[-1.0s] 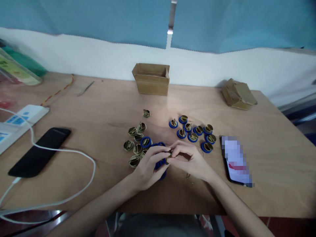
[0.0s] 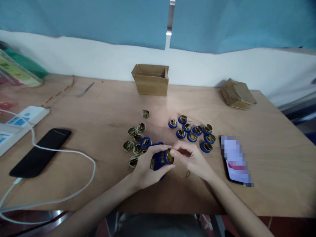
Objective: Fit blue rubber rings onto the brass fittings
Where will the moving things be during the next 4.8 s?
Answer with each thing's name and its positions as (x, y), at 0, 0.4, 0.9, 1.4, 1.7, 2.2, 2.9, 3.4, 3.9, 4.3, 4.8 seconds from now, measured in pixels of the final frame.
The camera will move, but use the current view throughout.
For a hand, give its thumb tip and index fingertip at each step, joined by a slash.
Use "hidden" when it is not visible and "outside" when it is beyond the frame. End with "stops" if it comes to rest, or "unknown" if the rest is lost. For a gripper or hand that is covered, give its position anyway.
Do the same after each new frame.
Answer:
brass fitting with blue ring: (169, 157) (167, 154) (167, 156) (168, 156) (168, 157) (168, 156) (165, 150) stops
left hand: (171, 164)/(166, 148) (167, 158)/(166, 148) (167, 160)/(166, 150) (166, 162)/(167, 150) (166, 162)/(168, 152) (167, 162)/(166, 150) (165, 157)/(163, 147) stops
right hand: (169, 151)/(173, 159) (169, 148)/(171, 155) (171, 151)/(173, 159) (170, 151)/(173, 161) (171, 153)/(173, 162) (171, 150)/(173, 159) (167, 157)/(168, 159) (166, 159)/(166, 160) stops

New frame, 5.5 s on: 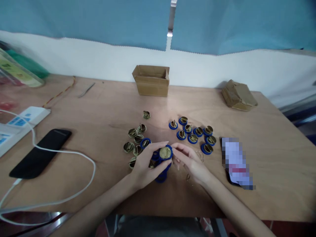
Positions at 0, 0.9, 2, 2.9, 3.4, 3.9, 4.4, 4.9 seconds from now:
brass fitting with blue ring: (165, 153) (170, 152) (180, 141) stops
brass fitting: hidden hidden hidden (150, 170) (150, 170) (148, 169) (158, 159) (168, 147)
blue rubber ring: hidden hidden hidden hidden (152, 168) (151, 167) (153, 161) (168, 147)
left hand: (167, 160)/(166, 146) (168, 158)/(170, 146) (164, 153)/(166, 153) (147, 142)/(155, 129) (148, 174)/(154, 168) (148, 170)/(148, 170) (151, 163)/(151, 166) (167, 152)/(169, 149)
right hand: (172, 149)/(170, 152) (175, 149)/(175, 148) (181, 140)/(180, 138) (178, 144)/(175, 146) (176, 146)/(174, 147) (175, 146)/(174, 149) (171, 151)/(168, 154) (169, 152)/(166, 151)

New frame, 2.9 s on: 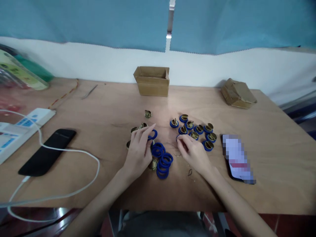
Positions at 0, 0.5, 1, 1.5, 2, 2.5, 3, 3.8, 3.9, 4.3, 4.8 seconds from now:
brass fitting: (153, 165) (153, 165) (151, 165) (160, 154) (169, 143) (168, 146) (167, 147) (168, 148) (167, 148) (167, 149) (166, 151)
blue rubber ring: hidden (154, 164) (153, 164) (155, 157) (170, 143) (168, 146) (168, 147) (169, 148) (168, 148) (168, 150) (167, 151)
left hand: (149, 140)/(156, 127) (151, 170)/(156, 164) (151, 167)/(150, 166) (153, 159)/(153, 162) (168, 148)/(170, 145) (164, 149)/(168, 148) (165, 148)/(168, 149) (165, 151)/(167, 153) (165, 150)/(167, 152) (164, 151)/(166, 154) (164, 153)/(166, 155)
right hand: (179, 142)/(177, 143) (177, 143)/(175, 145) (176, 143)/(175, 146) (172, 148)/(170, 151) (170, 148)/(167, 147) (168, 153)/(166, 152) (167, 154)/(165, 153) (168, 155)/(165, 153) (167, 155)/(163, 153) (167, 157)/(163, 156) (166, 160)/(164, 159)

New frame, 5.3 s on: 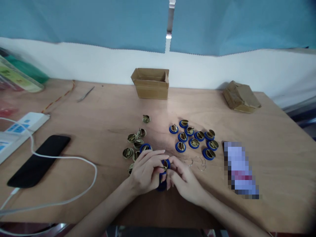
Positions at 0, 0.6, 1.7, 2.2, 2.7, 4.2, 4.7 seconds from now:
brass fitting: (164, 164) (164, 165) (169, 154) (170, 156) (170, 157) (166, 158) (165, 152)
blue rubber ring: (165, 163) (165, 164) (169, 151) (170, 154) (170, 154) (167, 154) (163, 153)
left hand: (162, 167)/(165, 167) (162, 171)/(164, 169) (164, 156)/(167, 150) (164, 159)/(163, 157) (164, 154)/(164, 157) (161, 150)/(165, 148) (165, 158)/(165, 143)
right hand: (167, 171)/(164, 171) (167, 168)/(165, 174) (175, 153)/(167, 153) (175, 153)/(167, 153) (174, 156)/(167, 153) (175, 156)/(168, 152) (172, 159)/(168, 154)

